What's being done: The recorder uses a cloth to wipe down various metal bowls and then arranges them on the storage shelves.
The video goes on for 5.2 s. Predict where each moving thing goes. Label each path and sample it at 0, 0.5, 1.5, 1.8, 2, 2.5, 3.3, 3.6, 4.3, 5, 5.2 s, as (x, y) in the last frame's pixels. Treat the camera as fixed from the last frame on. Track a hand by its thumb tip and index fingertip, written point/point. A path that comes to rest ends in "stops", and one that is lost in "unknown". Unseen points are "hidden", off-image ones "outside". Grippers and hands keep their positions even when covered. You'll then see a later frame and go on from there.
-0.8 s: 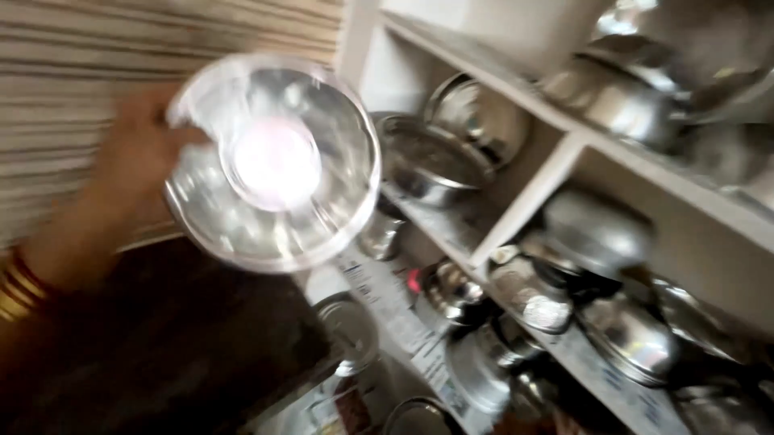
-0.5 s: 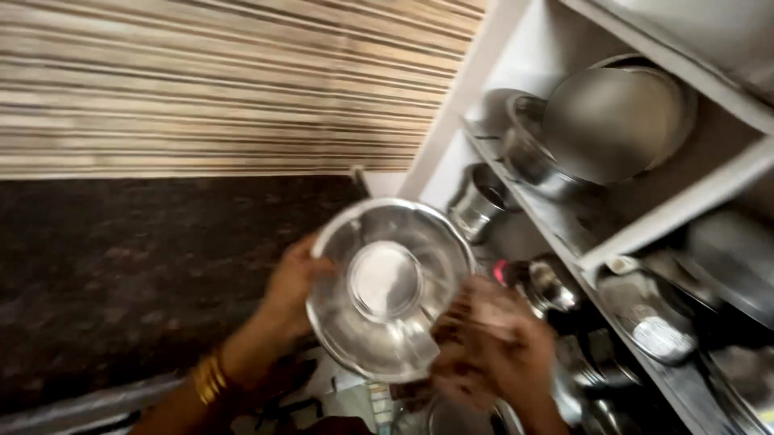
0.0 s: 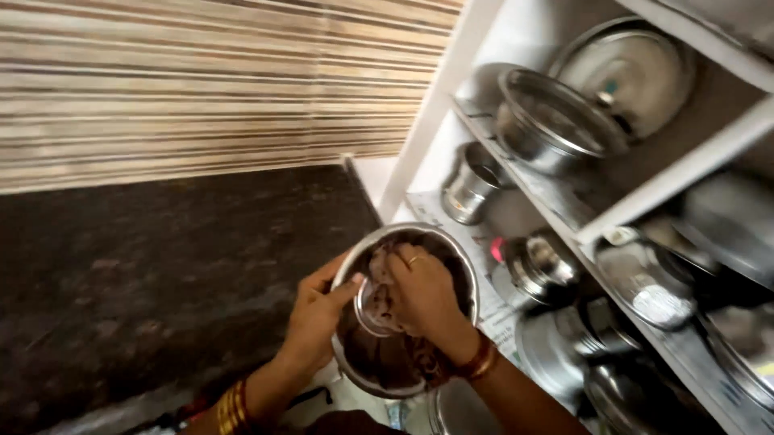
shiny steel bowl: (404, 311) (461, 333) (483, 318) (464, 359) (452, 337) (459, 321) (472, 318) (477, 326) (477, 342) (473, 320) (455, 340)
pink patterned cloth: (392, 296) (443, 383) (487, 381) (569, 353) (541, 303) (517, 283) (523, 293) (541, 309) (496, 307) (568, 310) (492, 326)
left hand: (360, 276)/(367, 253) (444, 287)/(455, 271) (458, 287)/(452, 244) (456, 323)/(444, 332) (450, 297)/(449, 310) (441, 279)/(443, 297) (456, 279)/(456, 302) (450, 282)/(454, 308) (490, 336)/(481, 328) (438, 270)/(452, 294) (464, 296)/(459, 323)
right hand: (382, 296)/(385, 267) (419, 402)/(438, 354) (486, 392)/(476, 349) (549, 361)/(552, 335) (507, 325)/(526, 311) (507, 293)/(514, 273) (520, 299)/(534, 268) (526, 300)/(534, 275) (495, 319)/(508, 295) (542, 308)/(550, 288) (484, 322)/(494, 293)

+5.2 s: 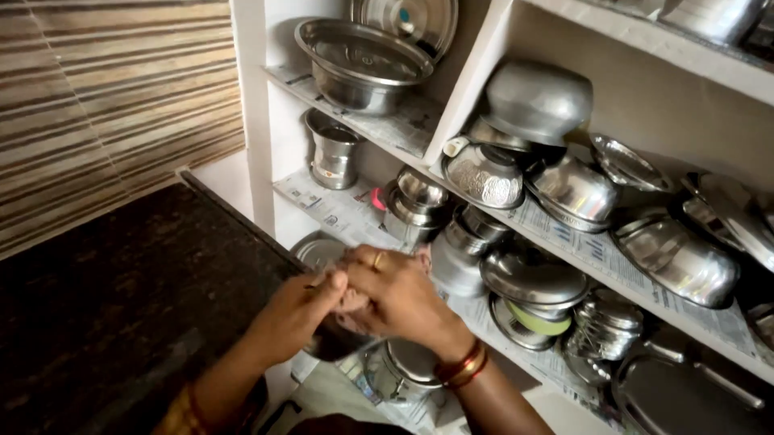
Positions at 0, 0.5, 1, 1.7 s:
shiny steel bowl: (339, 321) (341, 310) (359, 250) (358, 263)
pink patterned cloth: (360, 294) (369, 279) (337, 286) (349, 271)
left hand: (327, 277)/(341, 302) (320, 273)/(321, 300) (304, 265)/(320, 260) (323, 287)/(321, 271)
right hand: (354, 293)/(348, 262) (371, 282)/(369, 250) (322, 323)/(324, 304) (326, 304)/(330, 272)

